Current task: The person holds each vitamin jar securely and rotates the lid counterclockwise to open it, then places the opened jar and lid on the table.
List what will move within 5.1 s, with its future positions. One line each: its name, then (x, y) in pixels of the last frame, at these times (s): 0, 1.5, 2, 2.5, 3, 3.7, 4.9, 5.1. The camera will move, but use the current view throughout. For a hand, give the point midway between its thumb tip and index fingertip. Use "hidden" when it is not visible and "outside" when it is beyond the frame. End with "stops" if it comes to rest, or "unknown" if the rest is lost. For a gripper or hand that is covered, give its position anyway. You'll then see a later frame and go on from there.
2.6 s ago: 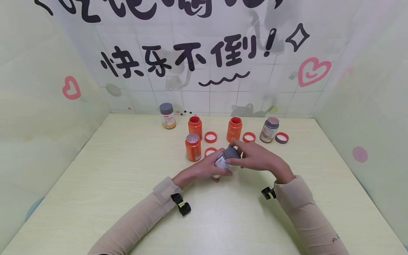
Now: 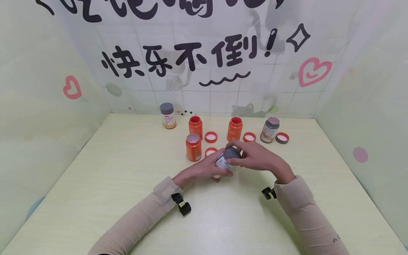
right hand: (222, 157) (227, 156) (227, 156) (223, 156) (222, 155) (226, 155) (227, 157) (231, 153)

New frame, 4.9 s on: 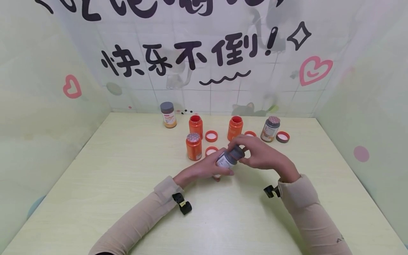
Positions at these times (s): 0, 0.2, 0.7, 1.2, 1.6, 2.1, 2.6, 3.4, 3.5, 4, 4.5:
gray vitamin jar with white label: (225, 162) (225, 162) (229, 159) (237, 147) stops
gray lid with red inner rim: (237, 152) (239, 150) (255, 137) (260, 137) (258, 142) (256, 145) (254, 149) (255, 150) (255, 150) (253, 151) (252, 152)
left hand: (228, 164) (227, 164) (231, 159) (234, 145) (235, 141) (235, 141) (235, 144) (234, 138) (234, 132) (207, 114) (156, 110)
right hand: (227, 156) (231, 153) (245, 139) (249, 138) (247, 144) (246, 146) (245, 148) (245, 148) (244, 148) (244, 150) (243, 152)

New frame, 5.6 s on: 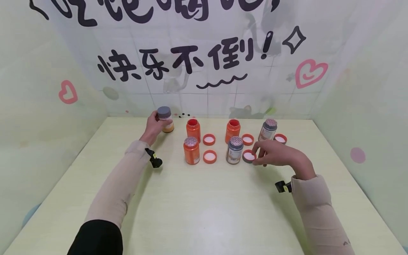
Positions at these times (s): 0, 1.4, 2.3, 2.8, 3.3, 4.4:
gray-capped jar with white and orange label: (165, 120) (171, 159) (190, 171) (204, 171) (217, 168) (222, 169)
left hand: (160, 116) (171, 153) (191, 166) (204, 169) (218, 167) (224, 167)
right hand: (247, 160) (241, 159) (240, 160) (237, 161) (236, 160) (224, 160)

